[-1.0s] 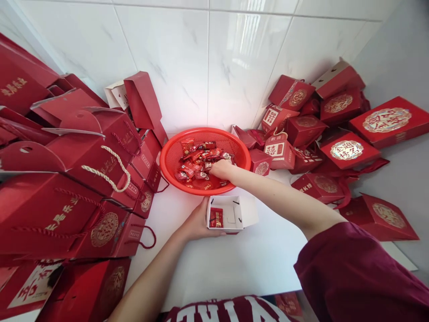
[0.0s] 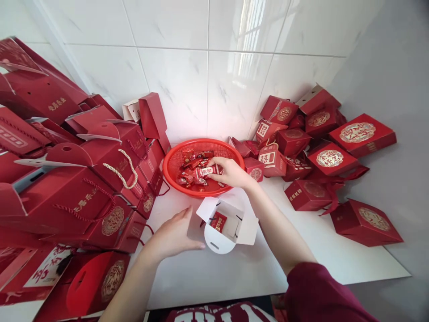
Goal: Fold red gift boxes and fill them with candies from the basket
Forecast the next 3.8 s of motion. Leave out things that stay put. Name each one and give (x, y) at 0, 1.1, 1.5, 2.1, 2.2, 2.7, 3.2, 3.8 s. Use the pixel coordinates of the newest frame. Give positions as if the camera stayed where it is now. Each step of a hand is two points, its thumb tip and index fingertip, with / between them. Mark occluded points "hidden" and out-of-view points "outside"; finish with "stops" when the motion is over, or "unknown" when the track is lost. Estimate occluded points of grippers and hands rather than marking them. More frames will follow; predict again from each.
red and white wrapped candy: (208, 170) (222, 179) (229, 180) (225, 172) (224, 172) (225, 170) (225, 173) (228, 172)
left hand: (207, 247)/(207, 210) (213, 184)/(216, 176) (222, 186)/(223, 178) (227, 176)/(222, 186) (225, 174)/(219, 185) (227, 176)/(222, 183) (228, 184)/(219, 194) (228, 182)/(218, 193)
right hand: (209, 174)/(208, 169) (221, 185)/(219, 179) (228, 189)/(228, 176) (221, 160)/(234, 175) (216, 172)/(231, 173) (227, 161)/(232, 170) (221, 169)/(224, 188) (226, 166)/(226, 187)

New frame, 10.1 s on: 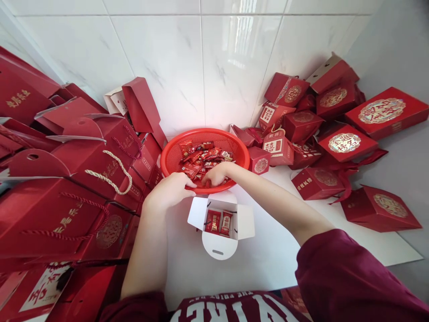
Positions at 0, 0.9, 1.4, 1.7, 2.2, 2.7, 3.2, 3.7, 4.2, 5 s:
orange-red wrapped candy: hidden (206, 185) (216, 171) (214, 165) (218, 171) (222, 172) (228, 178) (227, 177) (231, 175) (227, 164)
left hand: (195, 193)/(199, 189) (197, 193)/(200, 193) (227, 175)/(219, 184) (217, 165)/(212, 179) (223, 173)/(212, 188) (218, 169)/(205, 185) (222, 176)/(206, 192) (221, 175)/(209, 192) (221, 174)/(215, 191) (225, 166)/(226, 183)
right hand: (215, 189)/(206, 192) (215, 190)/(209, 192) (220, 155)/(213, 157) (212, 173)/(220, 185) (222, 175)/(223, 193) (224, 174)/(229, 190) (220, 184)/(233, 193) (220, 178)/(228, 193) (244, 159)/(228, 162) (219, 171)/(234, 186)

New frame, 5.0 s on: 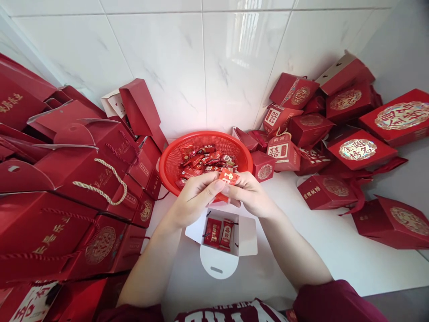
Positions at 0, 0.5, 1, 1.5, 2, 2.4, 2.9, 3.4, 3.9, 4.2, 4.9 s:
red gift box with white interior and slotted flap: (221, 236) (221, 236) (221, 236) (221, 236) (221, 236) (221, 236) (221, 236) (221, 236) (223, 237) (223, 234) (224, 249)
orange-red wrapped candy: (228, 178) (227, 187) (216, 190) (221, 188) (224, 216) (215, 226) (226, 235) (226, 235) hidden hidden hidden
left hand: (226, 181)/(227, 198) (225, 186)/(216, 208) (222, 190)/(220, 210) (220, 184)/(224, 203) (198, 207)/(195, 218) (183, 239)/(183, 250) (189, 241)/(190, 240) (201, 250)/(198, 223) (210, 256)/(213, 234) (207, 242)/(210, 235) (202, 244)/(208, 223)
right hand: (219, 186)/(236, 202) (220, 199)/(228, 215) (216, 198)/(223, 209) (220, 188)/(224, 198) (221, 220)/(232, 229) (220, 229)/(216, 231) (226, 220)/(215, 227) (260, 236)/(261, 217) (235, 268)/(232, 233) (238, 239)/(240, 214) (235, 257)/(228, 242)

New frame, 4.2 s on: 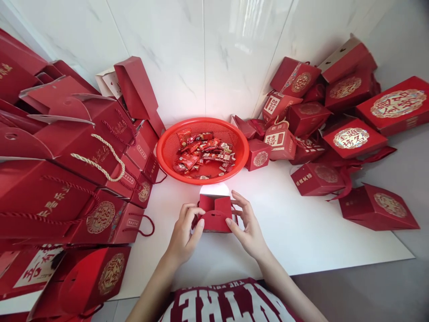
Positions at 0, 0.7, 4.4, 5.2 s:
red gift box with white interior and slotted flap: (215, 212) (216, 222) outside outside
left hand: (200, 219)/(203, 214) (196, 221)/(202, 203) (198, 256)/(204, 243) (222, 208)/(225, 194)
right hand: (230, 217)/(233, 195) (226, 232)/(220, 219) (227, 223)/(223, 218) (259, 153)/(268, 136)

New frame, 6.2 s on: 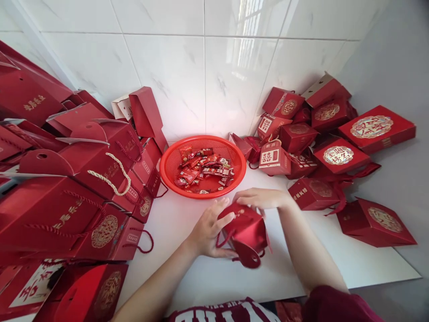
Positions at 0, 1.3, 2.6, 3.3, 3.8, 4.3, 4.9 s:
small red gift box with cord handles: (244, 232) (225, 246) (213, 229) (208, 231) (208, 235) (215, 235) (220, 244)
left hand: (237, 257)/(234, 215) (219, 226)/(228, 228) (213, 219)/(214, 222) (198, 217)/(185, 226) (195, 220)/(188, 226) (205, 222)/(208, 212) (216, 210)/(205, 222)
right hand: (240, 201)/(237, 207) (242, 262)/(218, 245) (229, 222)/(226, 226) (231, 227)/(228, 232) (229, 230)/(224, 235) (230, 224)/(236, 228) (229, 224)/(229, 215)

